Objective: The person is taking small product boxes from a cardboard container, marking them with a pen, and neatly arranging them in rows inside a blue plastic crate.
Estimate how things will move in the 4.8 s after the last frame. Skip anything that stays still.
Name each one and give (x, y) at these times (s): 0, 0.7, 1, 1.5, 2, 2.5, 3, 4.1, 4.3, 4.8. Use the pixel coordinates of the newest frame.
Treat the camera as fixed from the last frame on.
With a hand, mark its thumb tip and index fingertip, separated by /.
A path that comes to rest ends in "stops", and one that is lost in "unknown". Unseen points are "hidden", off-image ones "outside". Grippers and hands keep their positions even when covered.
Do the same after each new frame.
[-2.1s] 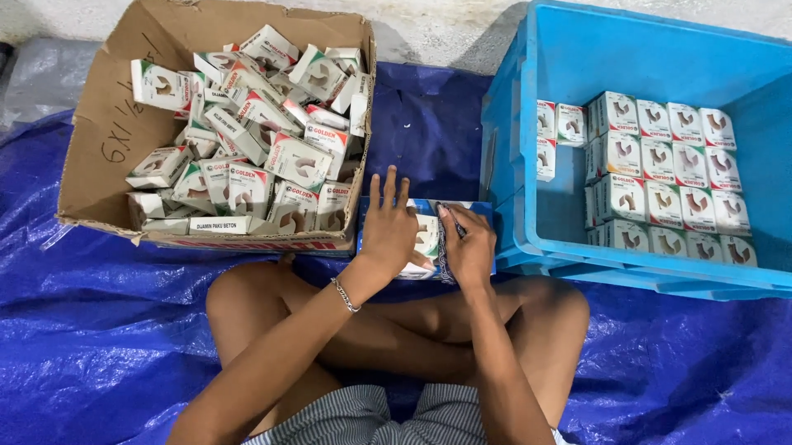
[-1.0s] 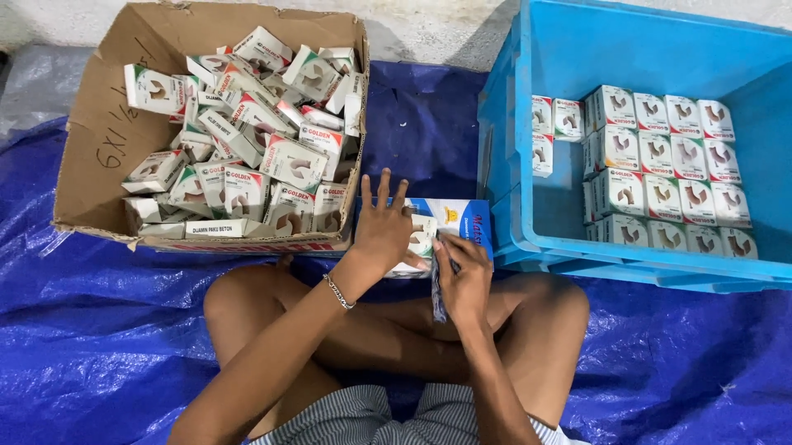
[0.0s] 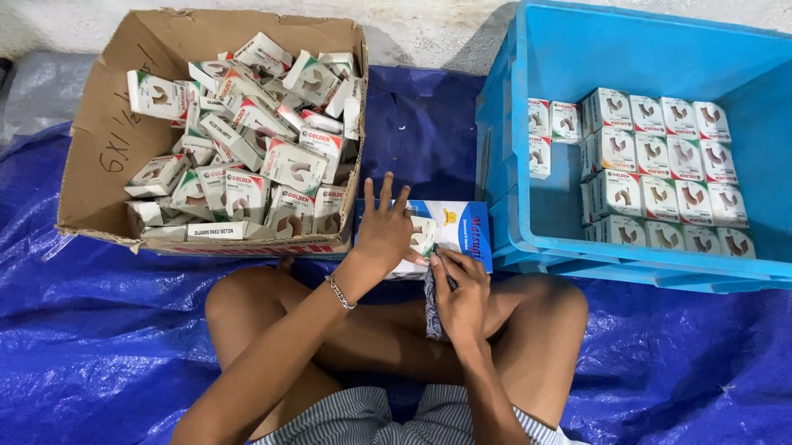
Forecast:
small white product box with yellow corner: (418, 240) (420, 237) (417, 236) (409, 232) (396, 221) (454, 210) (597, 152) (611, 138) (600, 140) (595, 136)
dark patterned cloth rag: (436, 294) (447, 233) (448, 232) (441, 236) (428, 239) stops
left hand: (426, 259)/(404, 215) (425, 257)/(405, 203) (441, 267)/(383, 230) (404, 270)/(391, 204) (387, 261)/(386, 186) (441, 257)/(445, 170) (544, 202)/(579, 113) (581, 167)/(586, 135) (583, 159)/(582, 134) (579, 150)/(570, 146)
right hand: (432, 253)/(434, 250) (441, 208)/(447, 202) (435, 212)/(446, 208) (433, 220)/(444, 210) (405, 265)/(421, 185) (453, 255)/(463, 160) (590, 200)/(606, 104) (600, 165)/(595, 121) (593, 169)/(585, 127) (592, 161)/(589, 140)

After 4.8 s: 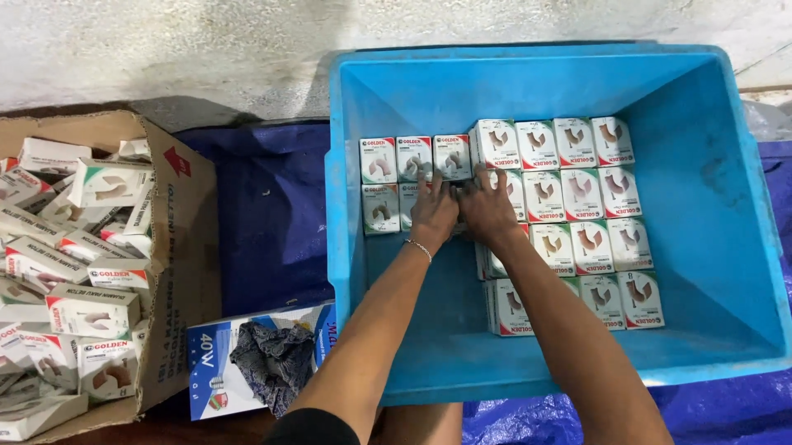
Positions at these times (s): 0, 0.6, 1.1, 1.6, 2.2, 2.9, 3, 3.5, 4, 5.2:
small white product box with red corner: (94, 313) (94, 313) (94, 313) (94, 313) (94, 313) (94, 313) (94, 313) (94, 313) (122, 290) (125, 308)
left hand: (452, 213)/(443, 206) (443, 218)/(445, 203) (448, 218)/(450, 198) (442, 222)/(451, 188) (432, 229)/(427, 212) (418, 301)/(404, 295) (405, 314)/(394, 307) (274, 342)/(268, 342) (118, 317)/(100, 300) (119, 375)/(72, 289)
right hand: (468, 222)/(464, 196) (472, 216)/(463, 198) (467, 223)/(458, 191) (466, 212)/(455, 189) (445, 227)/(439, 205) (405, 329)/(414, 317) (392, 354)/(401, 337) (260, 368)/(271, 348) (87, 336)/(79, 324) (56, 358)/(94, 311)

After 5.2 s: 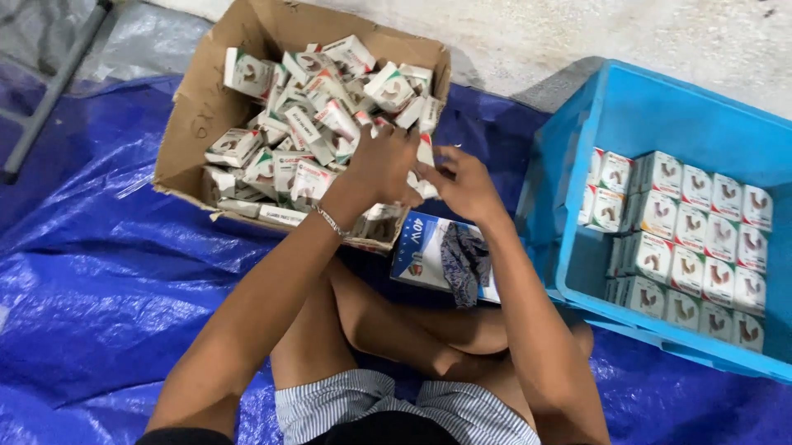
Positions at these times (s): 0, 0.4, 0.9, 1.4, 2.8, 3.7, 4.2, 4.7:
small white product box with red corner: (420, 164) (450, 227) (446, 241) (450, 244) (454, 250) stops
dark patterned cloth rag: (464, 261) (467, 270) (482, 250) (483, 240) (463, 252) (468, 276) (462, 247) (467, 242)
left hand: (418, 202)/(414, 133) (440, 260)/(454, 199) (436, 267)/(450, 217) (437, 271)/(444, 218) (442, 275)/(449, 225) (446, 281)/(450, 226) stops
right hand: (423, 165)/(432, 151) (454, 270)/(477, 228) (497, 263)/(495, 233) (498, 262)/(494, 227) (461, 252)/(458, 246) (452, 275)/(453, 265) (459, 248)/(463, 236) (468, 249)/(471, 238)

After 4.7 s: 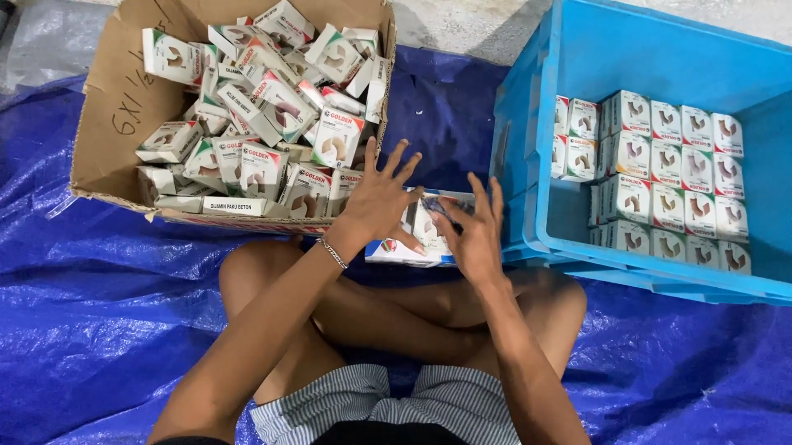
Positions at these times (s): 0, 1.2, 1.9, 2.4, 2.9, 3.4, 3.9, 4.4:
dark patterned cloth rag: (439, 210) (442, 237) (448, 222) (441, 218) (455, 228) (441, 248) (439, 216) (462, 232)
right hand: (437, 213)/(440, 200) (427, 238)/(432, 226) (439, 217)/(445, 198) (430, 217)/(437, 197) (441, 225)/(453, 212) (422, 249)/(431, 243) (423, 212)/(429, 208) (445, 228)/(453, 224)

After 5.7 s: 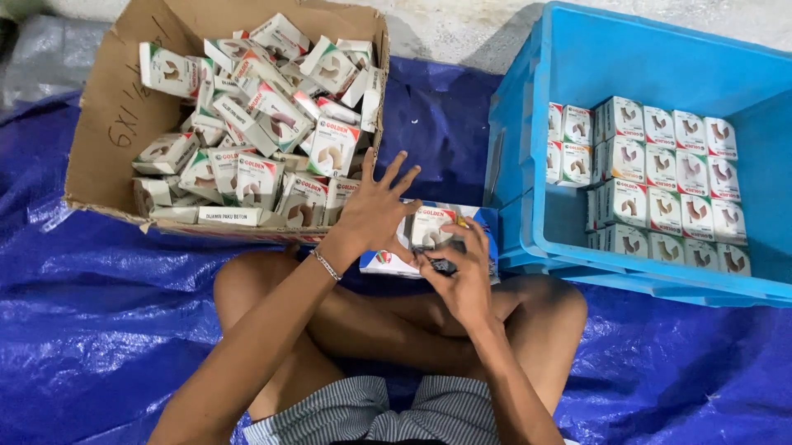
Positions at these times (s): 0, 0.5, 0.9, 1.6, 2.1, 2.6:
dark patterned cloth rag: (442, 260) (439, 222) (453, 259) (442, 256) (442, 223) (461, 249)
right hand: (419, 260)/(427, 255) (424, 215)/(431, 216) (432, 259)/(440, 256) (418, 257)/(427, 254) (427, 215)/(433, 215) (443, 244)/(450, 241)

